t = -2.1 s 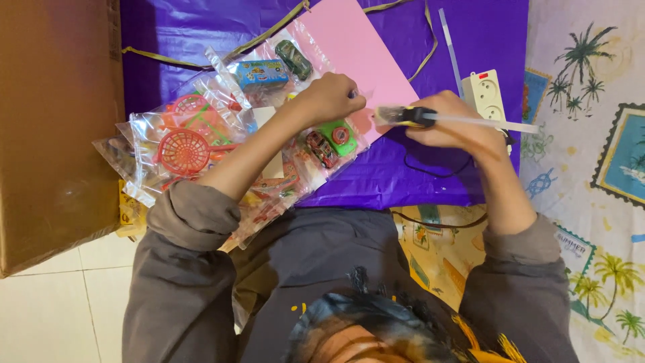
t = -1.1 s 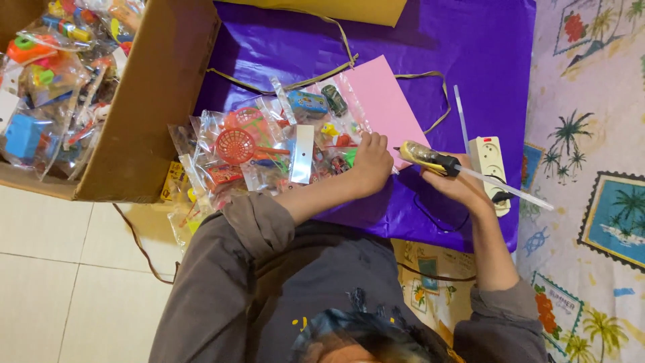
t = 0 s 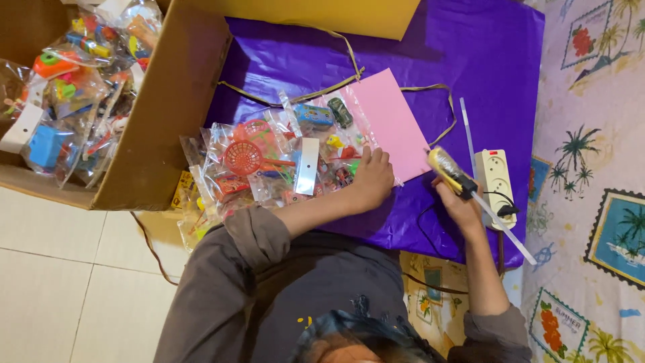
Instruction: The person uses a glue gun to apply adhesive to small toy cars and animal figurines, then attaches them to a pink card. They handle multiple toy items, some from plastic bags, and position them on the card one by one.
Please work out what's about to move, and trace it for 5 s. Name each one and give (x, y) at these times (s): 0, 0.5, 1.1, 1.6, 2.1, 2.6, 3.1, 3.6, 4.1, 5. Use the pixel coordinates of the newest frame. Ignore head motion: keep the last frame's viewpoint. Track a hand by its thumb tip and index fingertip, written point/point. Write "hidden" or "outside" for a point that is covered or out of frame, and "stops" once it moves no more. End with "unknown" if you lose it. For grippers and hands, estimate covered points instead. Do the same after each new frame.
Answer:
yellow and black glue gun: (451, 173) (455, 175) (456, 178) (447, 185) (411, 176) (406, 173) (406, 173) (407, 175) stops
left hand: (386, 180)/(386, 167) (389, 179)/(385, 166) (390, 175)/(383, 167) (389, 159)/(375, 164) (385, 139)/(372, 133) (386, 138)/(371, 135) (386, 139)/(371, 136) (384, 138)/(372, 133) (385, 138)/(372, 134) (383, 142)/(371, 143)
right hand: (438, 186)/(435, 187) (434, 184)/(431, 183) (439, 188)/(432, 186) (436, 191)/(435, 191) (416, 178)/(422, 179) (413, 175)/(418, 176) (415, 179)/(425, 180) (416, 182)/(428, 181) (417, 183)/(429, 183) (420, 188)/(428, 187)

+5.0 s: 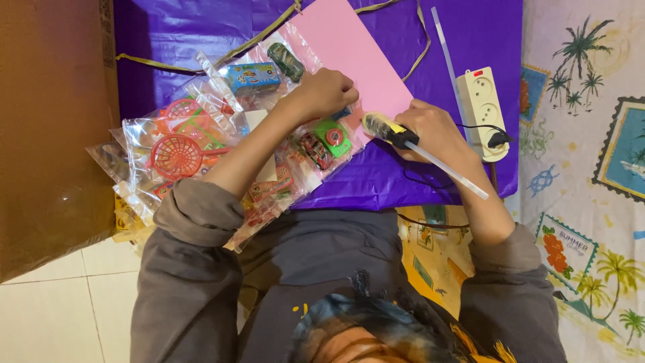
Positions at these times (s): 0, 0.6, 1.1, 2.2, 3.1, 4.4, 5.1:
yellow and black glue gun: (389, 131) (414, 115) (417, 109) (413, 118) (410, 122) (413, 123) (420, 126)
clear bag with toy car and green toy: (326, 142) (312, 136) (318, 139) (315, 138) (317, 139) (318, 139) (321, 142)
left hand: (348, 95)/(335, 100) (365, 130)/(355, 119) (364, 130)/(358, 118) (362, 129)/(360, 113) (363, 132)/(359, 120) (363, 132)/(360, 122) (368, 128)/(363, 120)
right hand: (401, 141)/(410, 139) (406, 123)/(419, 127) (405, 116)/(416, 122) (403, 127)/(407, 127) (402, 129)/(405, 128) (405, 126)/(409, 131) (413, 131)/(415, 135)

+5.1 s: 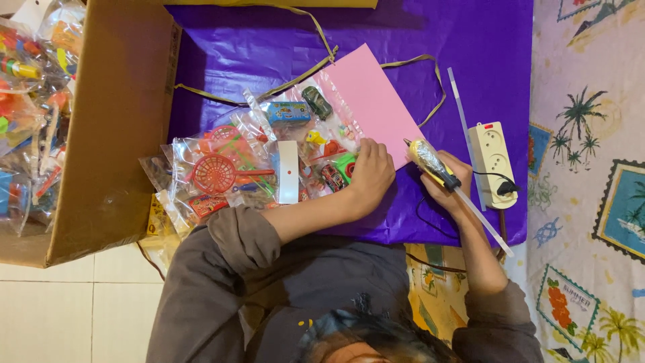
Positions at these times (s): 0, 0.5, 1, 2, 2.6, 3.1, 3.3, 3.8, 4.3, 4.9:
yellow and black glue gun: (432, 165) (438, 164) (441, 164) (447, 162) (435, 176) (417, 168) (410, 166) stops
left hand: (384, 163)/(380, 155) (388, 164)/(382, 157) (386, 161)/(383, 153) (381, 157)/(382, 155) (384, 150)/(375, 142) (380, 142)/(374, 144) stops
right hand: (426, 169)/(428, 173) (431, 169)/(430, 170) (435, 167)/(437, 172) (438, 166)/(435, 168) (427, 184)/(427, 179) (413, 173)/(426, 178) (409, 171)/(421, 174) (410, 175)/(422, 174) stops

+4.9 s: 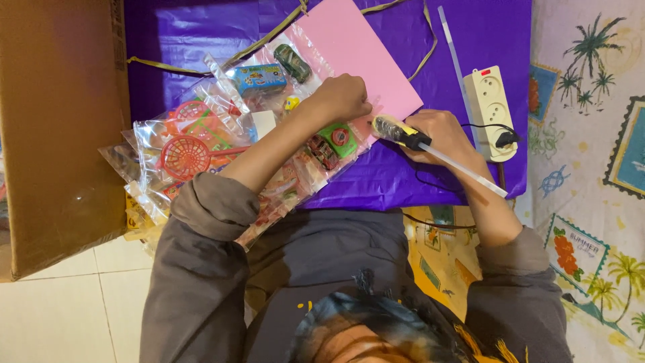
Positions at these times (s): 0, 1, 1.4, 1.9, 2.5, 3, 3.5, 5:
yellow and black glue gun: (400, 133) (399, 134) (424, 133) (434, 122) (433, 112) (422, 126) (417, 121) (400, 113)
clear bag with toy car and green toy: (333, 142) (333, 142) (338, 150) (326, 139) (327, 140) (326, 139) (326, 139) (316, 139)
left hand: (365, 106)/(358, 111) (367, 108)/(357, 111) (370, 116)/(361, 111) (373, 128)/(367, 123) (372, 134)/(366, 128) (371, 129)/(368, 123) (371, 131)/(366, 124) (360, 129)/(356, 118)
right hand: (403, 141)/(416, 141) (407, 145)/(420, 145) (428, 147)/(438, 148) (434, 136)/(446, 137) (426, 125)/(436, 128) (416, 138)/(412, 139) (412, 132)/(412, 132) (392, 127)/(391, 124)

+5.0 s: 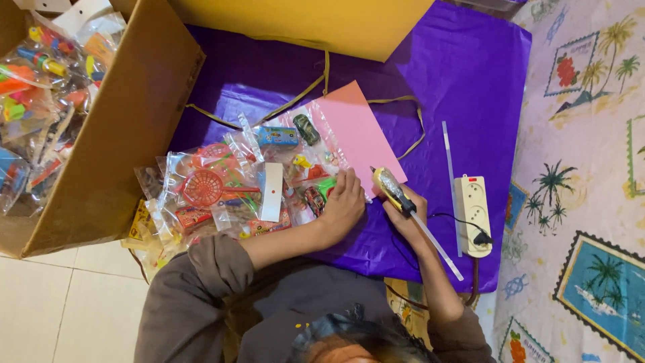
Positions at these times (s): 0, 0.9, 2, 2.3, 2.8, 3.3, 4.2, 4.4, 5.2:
yellow and black glue gun: (393, 192) (403, 189) (405, 195) (404, 194) (405, 182) (388, 179) (407, 204) (424, 213) (407, 216)
clear bag with toy car and green toy: (319, 194) (323, 192) (326, 192) (323, 188) (334, 193) (336, 194) (331, 196) (330, 193) (332, 200)
left hand: (359, 195)/(357, 185) (364, 196)/(359, 188) (364, 197)/(360, 188) (365, 194)/(360, 186) (373, 203)/(369, 193) (378, 201)/(371, 191) (372, 198)/(370, 196) (371, 190)/(369, 188) (363, 174)/(359, 169)
right hand: (385, 201)/(384, 199) (392, 202)/(388, 201) (391, 207)/(386, 200) (390, 206)/(386, 200) (391, 196)/(394, 194) (378, 195)/(373, 191) (395, 217)/(393, 210) (414, 224)/(410, 221) (406, 223)/(410, 228)

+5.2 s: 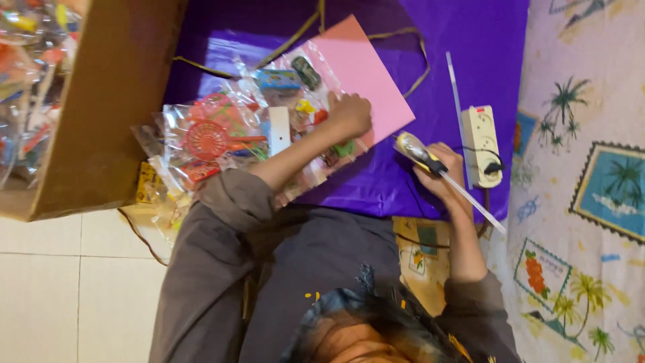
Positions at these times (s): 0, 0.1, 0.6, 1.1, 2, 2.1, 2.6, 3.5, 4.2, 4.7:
yellow and black glue gun: (419, 154) (413, 155) (395, 144) (392, 142) (395, 143) (396, 144) (398, 145) (401, 148) (417, 151) (412, 153)
clear bag with toy car and green toy: (338, 151) (335, 148) (335, 146) (337, 149) (338, 149) (339, 150) (339, 152) (335, 150) (326, 136) (327, 137)
left hand: (367, 120)/(363, 116) (366, 119)/(359, 114) (364, 110)/(355, 122) (368, 110)/(357, 124) (371, 111)/(356, 123) (372, 112)/(356, 125) (373, 118)/(358, 124) (367, 140)/(365, 126) (367, 150)/(368, 136) (365, 144)/(369, 137)
right hand: (419, 161)/(423, 166) (408, 162)/(416, 165) (397, 150)/(407, 157) (396, 151)/(408, 156) (403, 151)/(415, 158) (405, 154)/(416, 158) (406, 155)/(417, 160) (404, 160)/(416, 161) (413, 161)/(422, 166) (407, 163)/(416, 166)

